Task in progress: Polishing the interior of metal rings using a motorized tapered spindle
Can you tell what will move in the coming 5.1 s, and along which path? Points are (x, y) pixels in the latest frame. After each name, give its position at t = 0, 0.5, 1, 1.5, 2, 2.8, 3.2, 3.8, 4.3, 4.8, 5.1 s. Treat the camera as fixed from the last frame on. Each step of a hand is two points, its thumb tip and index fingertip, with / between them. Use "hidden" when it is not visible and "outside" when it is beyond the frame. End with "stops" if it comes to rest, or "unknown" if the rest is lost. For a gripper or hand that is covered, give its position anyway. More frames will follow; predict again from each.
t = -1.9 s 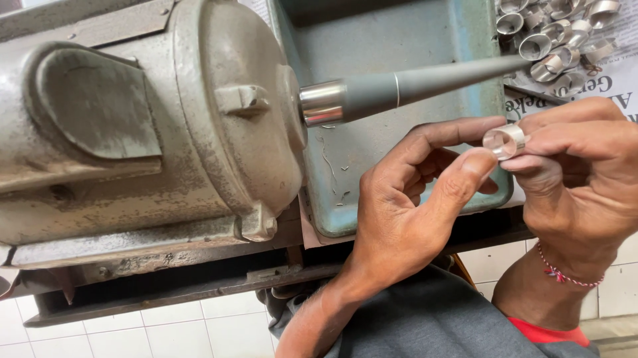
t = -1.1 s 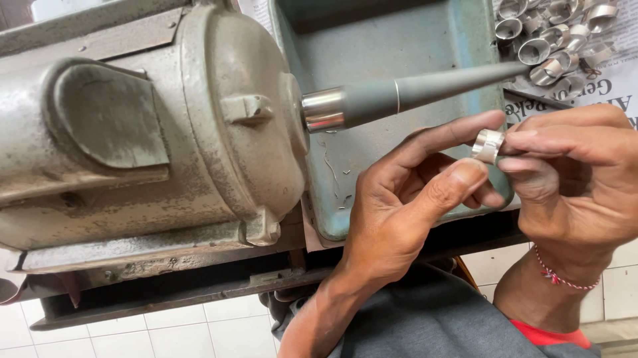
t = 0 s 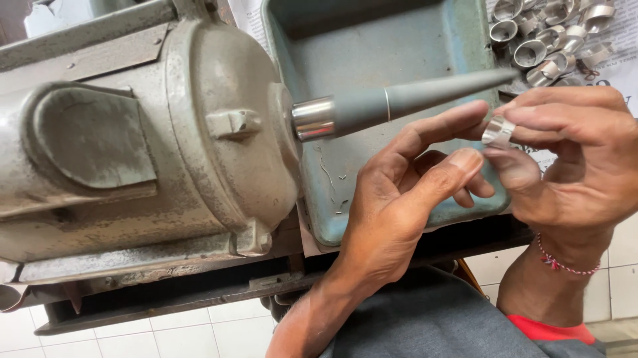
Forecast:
silver metal ring: (498, 132) (533, 86) (485, 93) (473, 93) (464, 93) (451, 94) (454, 94) (457, 95) (451, 97) stops
left hand: (471, 160)/(482, 111) (461, 149)/(476, 113) (444, 140)/(466, 110) (437, 144)/(454, 107) (435, 147)/(446, 116) (434, 147)/(449, 118) stops
right hand: (495, 144)/(532, 118) (510, 94)/(558, 62) (485, 103)/(502, 65) (462, 106)/(485, 70) (454, 104)/(463, 76) (442, 104)/(448, 84) (452, 103)/(461, 71) (447, 113)/(455, 73) (449, 111)/(459, 77) (439, 105)/(444, 83) (439, 102)/(445, 88)

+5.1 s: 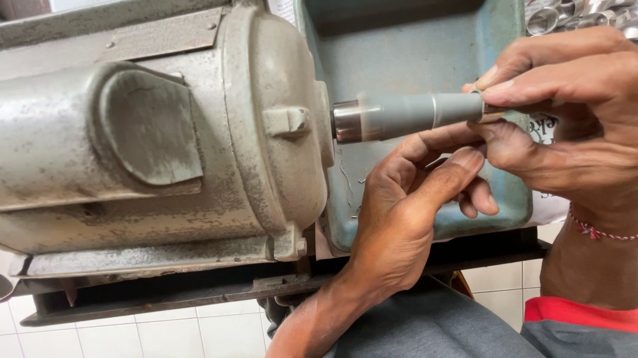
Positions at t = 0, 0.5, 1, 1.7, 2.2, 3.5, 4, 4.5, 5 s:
silver metal ring: (487, 107) (482, 107) (481, 107) (483, 107) (484, 105) (485, 106) (552, 97) (582, 179) (554, 190)
left hand: (476, 156)/(490, 130) (473, 154)/(488, 131) (470, 155)/(484, 132) (470, 154)/(485, 133) (471, 153)/(488, 131) (475, 152)/(492, 134) (478, 150)/(496, 125) (544, 202)/(539, 153) (553, 223)/(559, 171)
right hand: (477, 112)/(485, 98) (470, 110)/(476, 100) (470, 117)/(477, 96) (473, 125)/(472, 91) (477, 118)/(478, 87) (478, 124)/(478, 83) (536, 104)/(567, 70) (615, 193)/(564, 172) (612, 195)/(524, 165)

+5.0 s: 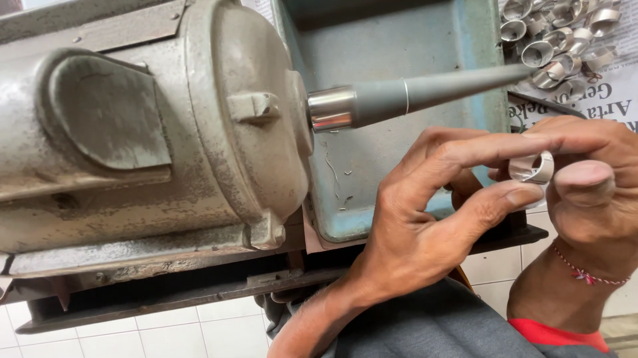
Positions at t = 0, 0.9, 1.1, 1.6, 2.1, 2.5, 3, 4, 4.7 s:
silver metal ring: (531, 167) (501, 146) (501, 146) (537, 116) (549, 81) (529, 84) (498, 89) (494, 88) (553, 73)
left hand: (528, 197)/(531, 145) (492, 169)/(502, 128) (499, 173)/(498, 125) (480, 149)/(489, 118) (475, 142)/(494, 109) (471, 139)/(487, 103) (455, 140)/(469, 109) (452, 137)/(469, 108) (455, 137)/(473, 113)
right hand: (586, 169)/(506, 148) (512, 166)/(547, 123) (501, 167)/(504, 122) (508, 129)/(551, 96) (517, 92)/(552, 59) (508, 92)/(539, 55) (479, 101)/(505, 63) (474, 102)/(504, 66) (525, 92)/(557, 48)

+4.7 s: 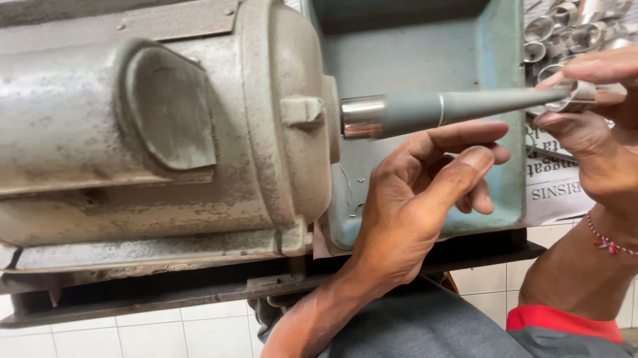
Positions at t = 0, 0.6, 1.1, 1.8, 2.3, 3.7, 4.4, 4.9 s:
silver metal ring: (571, 96) (586, 97) (574, 101) (544, 105) (547, 104) (544, 104) (546, 99) (540, 104)
right hand: (542, 112)/(578, 73) (562, 104)/(613, 74) (553, 99)/(599, 74) (522, 120)/(567, 78) (523, 121)/(549, 81) (517, 122)/(550, 83) (516, 111)/(549, 76) (512, 121)/(549, 83)

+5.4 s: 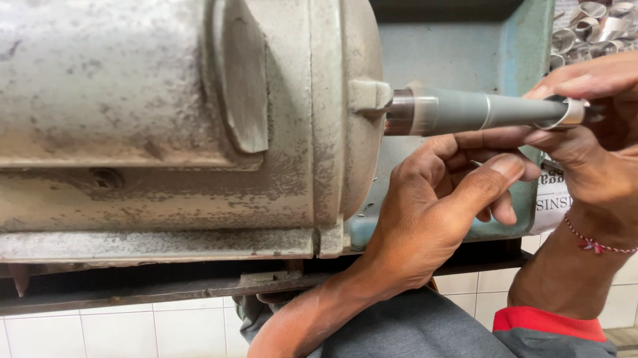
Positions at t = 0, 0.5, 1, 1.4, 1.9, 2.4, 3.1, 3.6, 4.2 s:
silver metal ring: (562, 113) (559, 116) (561, 114) (562, 111) (620, 124) (593, 164) (558, 167) stops
left hand: (513, 163)/(528, 136) (512, 161)/(529, 138) (514, 160)/(529, 138) (514, 160)/(528, 136) (516, 161)/(532, 140) (556, 187)/(554, 153) (558, 176)/(547, 154) (553, 176)/(535, 154) (550, 172)/(536, 155)
right hand: (532, 119)/(569, 91) (533, 134)/(568, 95) (533, 131)/(569, 91) (529, 120)/(569, 90) (590, 127)/(628, 104) (555, 167)/(613, 150) (544, 181)/(577, 149) (560, 167)/(571, 157) (578, 168)/(571, 161)

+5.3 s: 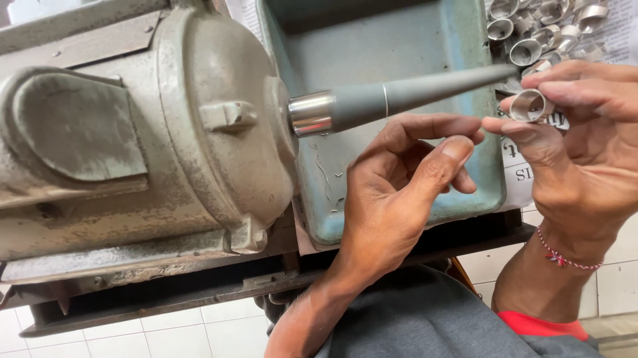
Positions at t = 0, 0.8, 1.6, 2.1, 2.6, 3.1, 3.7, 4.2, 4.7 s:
silver metal ring: (530, 106) (509, 80) (478, 82) (470, 85) (463, 85) (456, 85) (462, 83) (462, 83) (468, 87)
left hand: (464, 143)/(468, 126) (458, 142)/(468, 127) (447, 142)/(456, 126) (434, 134)/(445, 108) (433, 134)/(442, 110) (438, 133)/(443, 110) stops
right hand: (510, 110)/(557, 91) (483, 95)/(536, 54) (466, 85)/(499, 61) (458, 89)/(492, 70) (452, 87)/(485, 69) (450, 84)/(477, 74) (455, 86)/(494, 63) (458, 89)/(488, 76) (455, 96)/(484, 73)

